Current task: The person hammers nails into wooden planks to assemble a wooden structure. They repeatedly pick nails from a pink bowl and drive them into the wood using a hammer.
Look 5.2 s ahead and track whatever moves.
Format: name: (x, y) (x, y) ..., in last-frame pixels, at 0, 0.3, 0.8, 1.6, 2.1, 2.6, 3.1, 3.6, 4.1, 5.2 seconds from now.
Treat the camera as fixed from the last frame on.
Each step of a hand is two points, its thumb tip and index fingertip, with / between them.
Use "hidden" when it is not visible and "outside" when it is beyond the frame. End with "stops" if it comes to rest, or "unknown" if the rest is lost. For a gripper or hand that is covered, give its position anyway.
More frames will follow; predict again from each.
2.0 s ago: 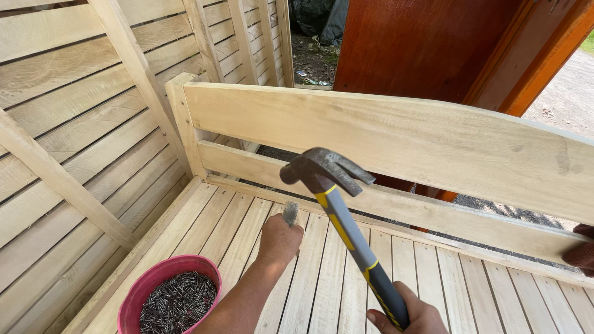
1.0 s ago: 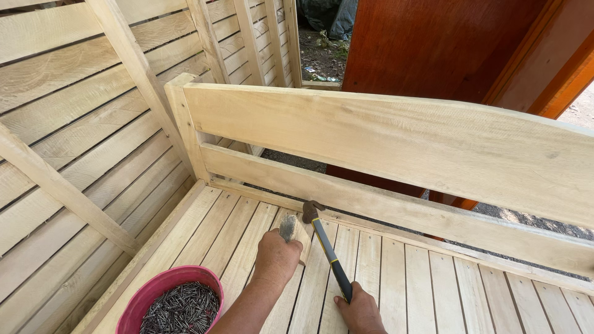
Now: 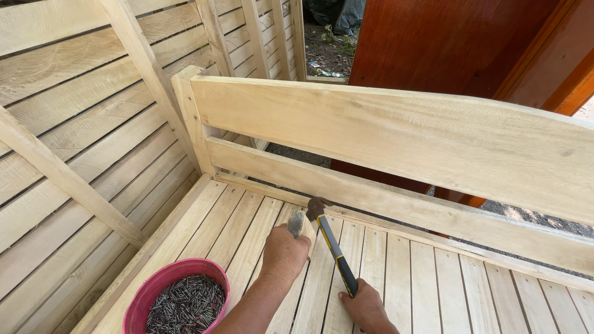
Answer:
claw hammer with gray and yellow handle: (332, 245) (334, 235) (335, 251) (334, 246) (334, 243) (365, 242) (356, 251) (365, 270) (366, 269) (370, 249)
short wooden block: (301, 232) (300, 231) (301, 231) (299, 232) (298, 231) (299, 227) (300, 227) (299, 224) (285, 261) (272, 289)
left hand: (303, 241)/(302, 242) (303, 239)/(300, 240) (302, 241)/(301, 242) (302, 242)/(301, 243) (301, 242)/(300, 243) (302, 236)/(298, 238) (302, 237)/(301, 239) (313, 221)/(308, 222) (259, 226)/(253, 227) (334, 305)/(318, 267)
right hand: (337, 291)/(350, 292) (341, 284)/(355, 289) (333, 275)/(343, 277) (330, 252)/(341, 260) (331, 249)/(341, 257) (362, 252)/(368, 265) (355, 264)/(363, 278) (363, 285)/(373, 296) (364, 285)/(374, 296) (363, 268)/(372, 276)

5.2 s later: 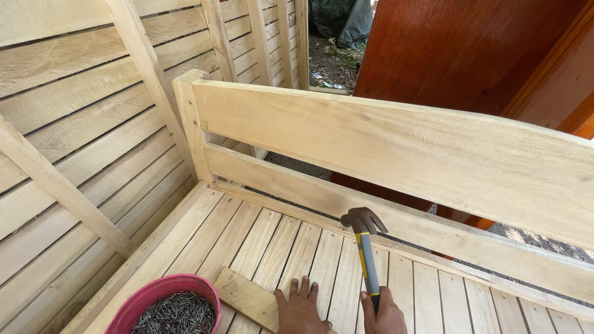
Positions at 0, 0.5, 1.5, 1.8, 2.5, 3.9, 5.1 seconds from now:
claw hammer with gray and yellow handle: (369, 267) (361, 260) (353, 263) (364, 243) (353, 266) (385, 271) (382, 269)
right hand: (362, 287)/(371, 296) (360, 288)/(366, 299) (352, 285)/(364, 298) (362, 269)/(370, 280) (357, 304)/(369, 314) (392, 302)/(406, 322) (388, 298)/(401, 321)

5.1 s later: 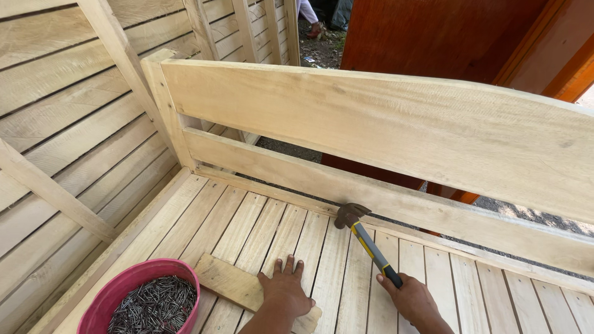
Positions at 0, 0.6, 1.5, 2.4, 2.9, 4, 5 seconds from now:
claw hammer with gray and yellow handle: (371, 249) (369, 251) (422, 286) (410, 263) (431, 269) (446, 268) (478, 286)
left hand: (314, 303)/(300, 261) (313, 304)/(300, 260) (362, 319)/(355, 263) (359, 321)/(350, 266) stops
right hand: (377, 276)/(390, 298) (372, 279)/(385, 301) (419, 309)/(435, 308) (413, 282)/(426, 297) (432, 287)/(446, 307) (443, 289)/(452, 310) (472, 300)/(488, 326)

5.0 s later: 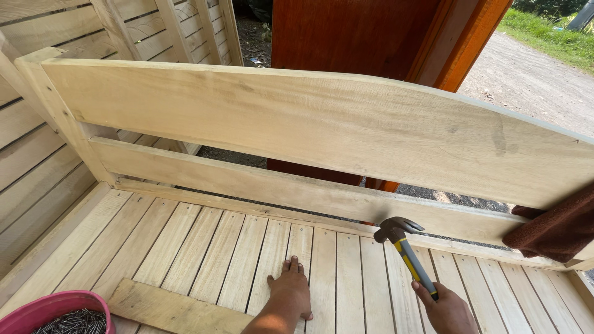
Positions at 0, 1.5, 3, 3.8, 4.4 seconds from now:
claw hammer with gray and yellow handle: (415, 266) (293, 250) (213, 196) (220, 216) (196, 213)
left hand: (309, 319)/(300, 264) (213, 279)/(190, 255) (215, 260)/(176, 238) unknown
right hand: (410, 280)/(426, 302) (285, 269)/(302, 271) (218, 214)/(233, 224) (221, 229)/(239, 237) (193, 225)/(213, 228)

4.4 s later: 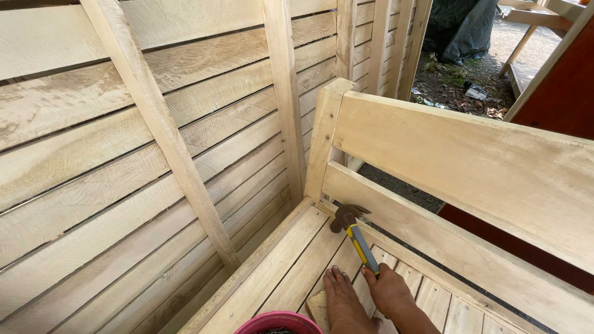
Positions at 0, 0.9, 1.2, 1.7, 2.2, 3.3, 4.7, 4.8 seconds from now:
claw hammer with gray and yellow handle: (364, 250) (387, 265) (393, 289) (391, 289) (390, 300) (391, 301) (399, 287) (399, 287)
left hand: (379, 322)/(345, 271) (376, 315)/(342, 271) (324, 298)/(316, 285) (296, 322)/(293, 312) (300, 311)/(300, 307) (268, 300)/(268, 287) (349, 230)/(350, 228) (350, 231)/(351, 229)
right hand: (360, 263)/(375, 273) (390, 285)/(405, 299) (392, 309)/(408, 323) (390, 307)/(406, 322) (386, 315)/(403, 330) (387, 320)/outside (400, 312)/(415, 333) (400, 313)/outside

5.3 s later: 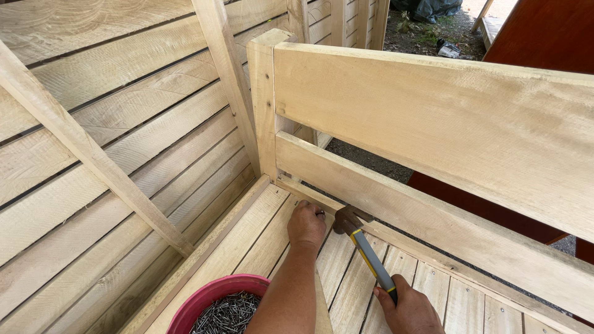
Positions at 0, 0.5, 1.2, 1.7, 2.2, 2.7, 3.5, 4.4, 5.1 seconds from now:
claw hammer with gray and yellow handle: (373, 261) (361, 245) (364, 234) (358, 232) (354, 228) (350, 228) (358, 221) (362, 233) (337, 224)
left hand: (323, 214)/(322, 212) (322, 213)/(322, 213) (320, 246)/(312, 228) (322, 251)/(315, 230) (323, 252)/(316, 228) (321, 253)/(316, 228) (304, 272)/(295, 233) (305, 280)/(298, 232) (314, 283)/(302, 232)
right hand: (377, 286)/(390, 295) (367, 270)/(382, 282) (367, 256)/(383, 270) (362, 257)/(379, 270) (359, 251)/(373, 264) (357, 250)/(372, 264) (361, 243)/(376, 259) (361, 251)/(380, 261) (332, 235)/(350, 248)

